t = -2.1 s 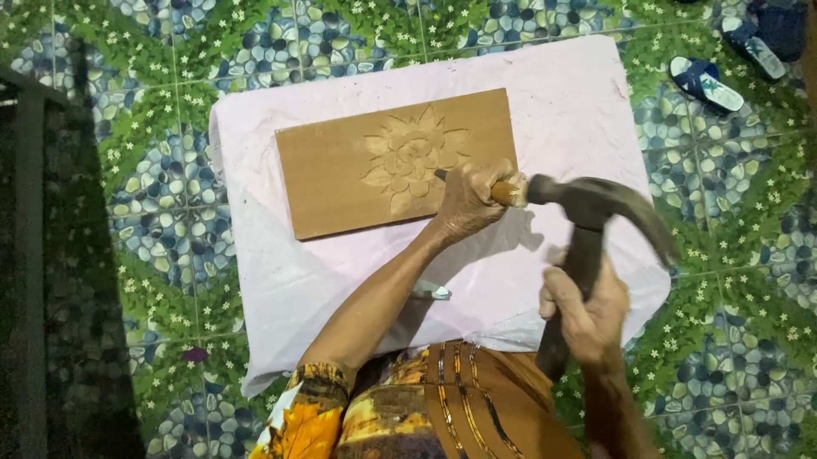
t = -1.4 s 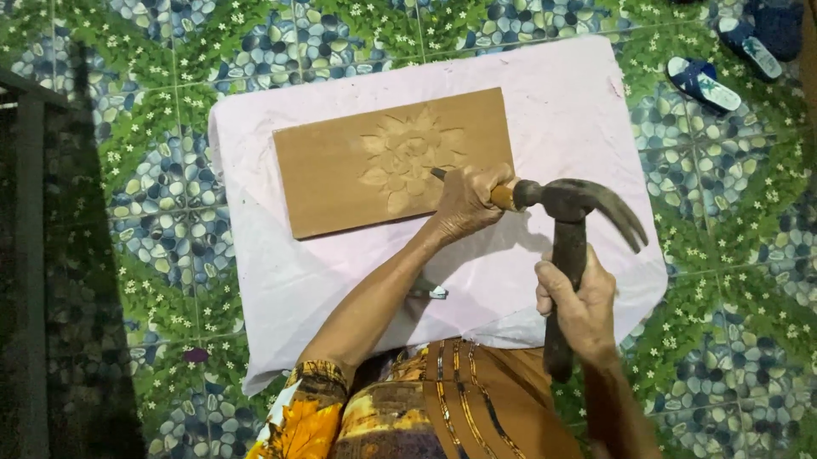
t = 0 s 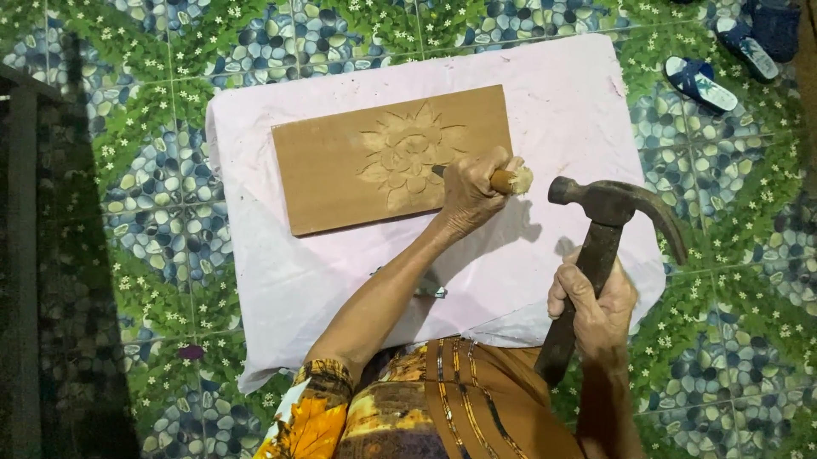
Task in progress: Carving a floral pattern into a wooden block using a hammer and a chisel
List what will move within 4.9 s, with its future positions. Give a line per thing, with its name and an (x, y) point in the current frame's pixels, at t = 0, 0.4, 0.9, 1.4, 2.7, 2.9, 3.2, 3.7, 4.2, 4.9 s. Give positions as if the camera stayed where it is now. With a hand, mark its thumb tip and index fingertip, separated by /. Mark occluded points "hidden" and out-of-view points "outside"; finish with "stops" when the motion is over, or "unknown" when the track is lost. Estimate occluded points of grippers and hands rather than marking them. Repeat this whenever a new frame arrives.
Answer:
claw hammer: (596, 252) (574, 218) (576, 219) (596, 229) (577, 249) (573, 252) (570, 254) (570, 254) (567, 233) (525, 215)
wooden-handled chisel: (484, 177) (479, 171) (482, 176) (484, 177) (394, 150) (405, 149) (411, 151) (417, 154) (442, 163) (455, 164)
left hand: (515, 159)/(496, 182) (522, 150)/(499, 174) (520, 155)/(500, 177) (518, 161)/(498, 182) (410, 121)/(402, 144) (418, 123)/(413, 149) (447, 128)/(431, 153) (449, 139)/(439, 156) (483, 150)/(467, 159) (495, 164)/(487, 167)
right hand: (568, 266)/(568, 265) (545, 231)/(546, 237) (548, 235)/(550, 239) (565, 242)/(565, 241) (554, 257)/(551, 257) (551, 260)/(547, 260) (548, 262)/(544, 261) (549, 261)/(545, 261) (538, 247)/(538, 243) (497, 234)/(514, 233)

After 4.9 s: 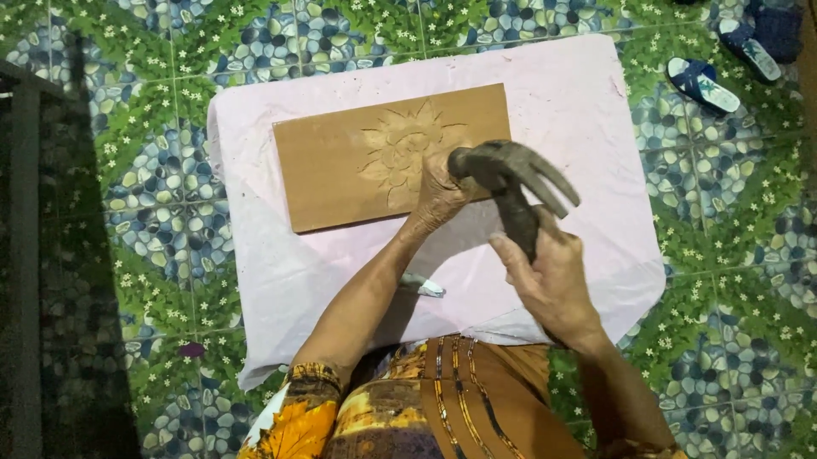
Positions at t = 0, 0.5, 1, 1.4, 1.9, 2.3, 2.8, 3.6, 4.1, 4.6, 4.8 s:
claw hammer: (517, 217) (535, 217) (540, 222) (562, 249) (561, 254) (573, 248) (593, 250) (569, 257) (570, 264) (586, 263) (587, 263)
wooden-handled chisel: (448, 167) (449, 172) (455, 175) (473, 185) (474, 182) (476, 182) (482, 181) (475, 187) (491, 200) (486, 194) (412, 158)
left hand: (488, 167)/(480, 170) (486, 165)/(464, 180) (485, 166)/(463, 181) (511, 175)/(487, 191) (510, 181)/(493, 190) (513, 187)/(501, 189) (515, 183)/(508, 183) (511, 198)/(505, 192) (527, 212)/(522, 207) (518, 206)/(508, 199) (433, 142)/(432, 148)
right hand: (489, 235)/(506, 235) (507, 243)/(522, 248) (516, 246)/(528, 248) (533, 267)/(538, 266) (534, 272)/(539, 272) (545, 260)/(546, 273) (568, 259)/(566, 254) (553, 264)/(548, 270) (555, 273)/(548, 270) (571, 270)/(563, 268) (572, 269)/(566, 267)

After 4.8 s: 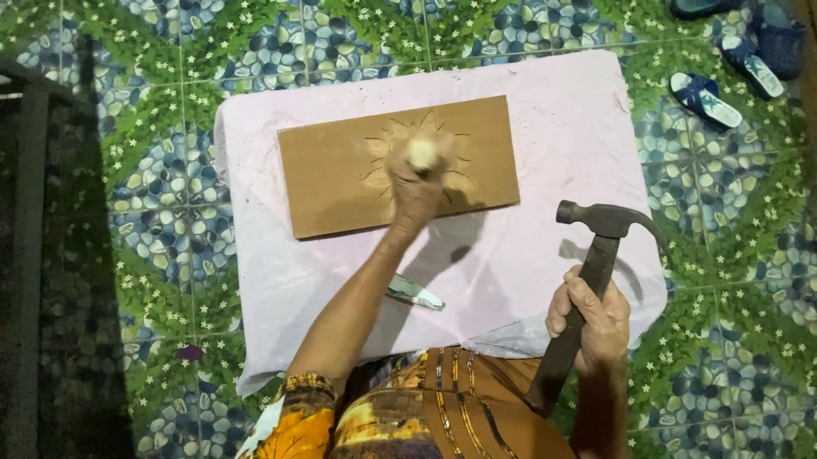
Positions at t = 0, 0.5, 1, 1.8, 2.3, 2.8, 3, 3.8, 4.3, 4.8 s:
claw hammer: (592, 274) (584, 272) (582, 272) (577, 273) (579, 273) (556, 248) (520, 246) (583, 272) (574, 278) (547, 276)
wooden-handled chisel: (423, 163) (404, 150) (420, 155) (426, 156) (430, 158) (459, 179) (453, 183) (473, 194) stops
left hand: (445, 148)/(443, 154) (425, 122)/(421, 148) (460, 140)/(444, 151) (465, 141)/(452, 149) (470, 141)/(456, 152) (497, 174)/(478, 180) (489, 183)/(480, 189) (505, 188)/(485, 203) (500, 191)/(482, 204) (512, 192)/(494, 206)
right hand: (577, 279)/(571, 278) (570, 279)/(562, 275) (567, 280)/(558, 277) (560, 281)/(553, 277) (561, 282)/(554, 278) (520, 258)/(524, 252) (490, 262)/(495, 273) (554, 287)/(549, 275) (543, 290)/(538, 279) (525, 285)/(527, 274)

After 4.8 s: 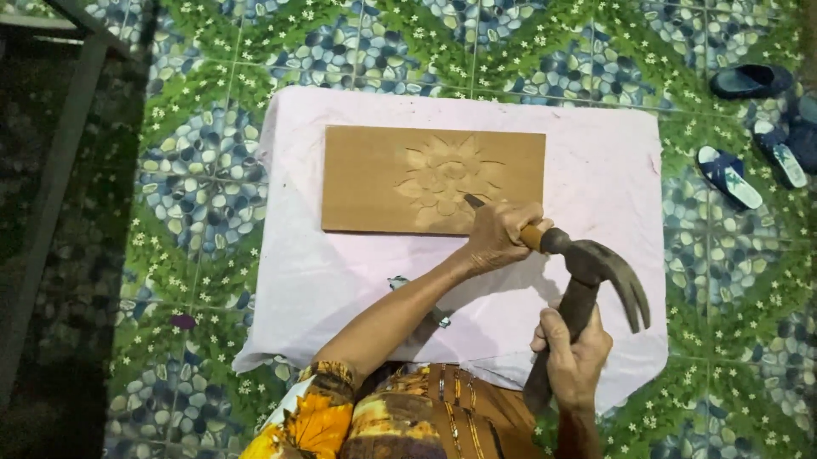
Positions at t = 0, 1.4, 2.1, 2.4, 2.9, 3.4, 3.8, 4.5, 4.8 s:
claw hammer: (574, 309) (583, 334) (564, 330) (569, 329) (568, 330) (572, 329) (599, 316) stops
wooden-handled chisel: (508, 223) (498, 222) (488, 251) (421, 233) (418, 231) (404, 205) (398, 214) (394, 245) (400, 245)
small white and green brush: (420, 302) (420, 302) (420, 302) (420, 302) (420, 302) (420, 302) (420, 302) (520, 230) (482, 196)
left hand: (548, 223)/(528, 234) (536, 223)/(517, 231) (528, 251)/(516, 247) (446, 226)/(461, 211) (457, 222)/(455, 219) (435, 199)/(450, 192) (421, 212)/(433, 192) (407, 259)/(438, 220) (425, 246)/(441, 221)
right hand: (548, 315)/(551, 304) (584, 349)/(597, 325) (538, 328)/(565, 314) (537, 326)/(561, 312) (534, 331)/(558, 313) (534, 326)/(559, 310) (484, 333)/(500, 312) (505, 236)/(505, 227) (475, 204)/(467, 187)

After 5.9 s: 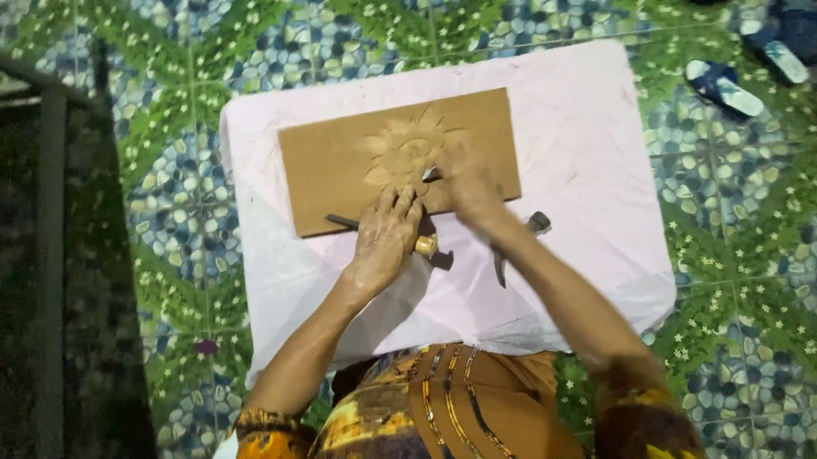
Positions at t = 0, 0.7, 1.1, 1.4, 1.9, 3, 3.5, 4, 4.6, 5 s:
wooden-handled chisel: (383, 235) (353, 227) (332, 221) (375, 233) (390, 237) (380, 237) (340, 235) (335, 225) (314, 228) (321, 227)
small white and green brush: (443, 175) (420, 198) (384, 277) (464, 165) (446, 172) (479, 171) hidden hidden (395, 166) (403, 142)
left hand: (398, 244)/(418, 200) (371, 240)/(383, 217) (355, 233)/(369, 183) (391, 247)/(411, 208) (416, 233)/(429, 214) (404, 247)/(415, 215) (363, 243)/(375, 199) (366, 232)/(372, 185) (342, 210)/(349, 185) (346, 201)/(356, 184)
right hand: (441, 162)/(438, 172) (418, 206)/(414, 204) (400, 274)/(394, 272) (459, 169)/(454, 164) (446, 178)/(439, 169) (467, 175)/(463, 161) (401, 237)/(397, 236) (380, 282)/(368, 266) (394, 174)/(398, 176) (391, 138)/(395, 136)

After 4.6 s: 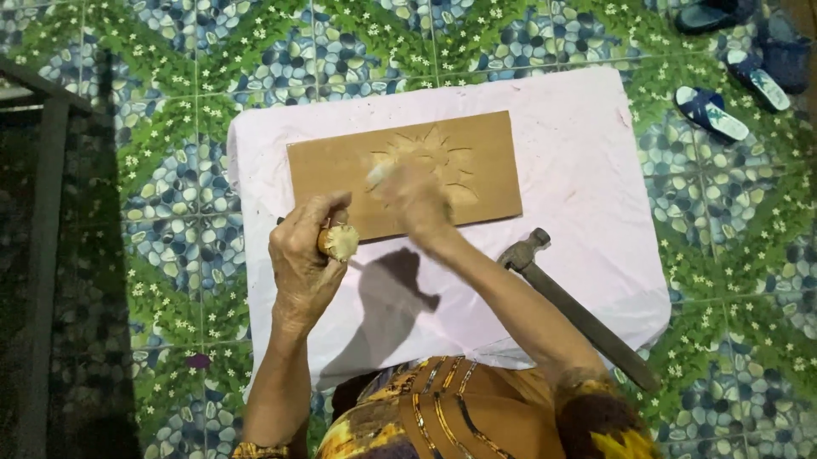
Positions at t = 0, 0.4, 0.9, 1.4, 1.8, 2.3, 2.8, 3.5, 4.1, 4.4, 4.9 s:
wooden-handled chisel: (318, 237) (326, 236) (330, 240) (328, 236) (326, 240) (334, 244) (340, 241) (331, 251) (306, 258) (303, 256) (289, 256)
small white and green brush: (393, 176) (400, 152) (396, 161) (389, 173) (403, 155) (412, 131) (417, 141) (442, 166) (435, 212) (400, 216) hidden
left hand: (346, 220)/(353, 196) (351, 211)/(362, 195) (353, 218)/(363, 199) (352, 222)/(359, 198) (353, 232)/(359, 202) (361, 229)/(368, 208) (362, 227)/(370, 204) (354, 273)/(357, 226) (326, 273)/(330, 225) (321, 270)/(327, 222) (300, 267)/(301, 223)
right hand: (392, 184)/(396, 186) (390, 148)/(393, 146) (383, 149)/(386, 153) (379, 175)/(380, 175) (384, 147)/(390, 152) (409, 131)/(409, 141) (418, 142)/(419, 148) (438, 169)/(427, 164) (436, 208)/(427, 197) (412, 227)/(416, 231) (447, 152)/(458, 154)

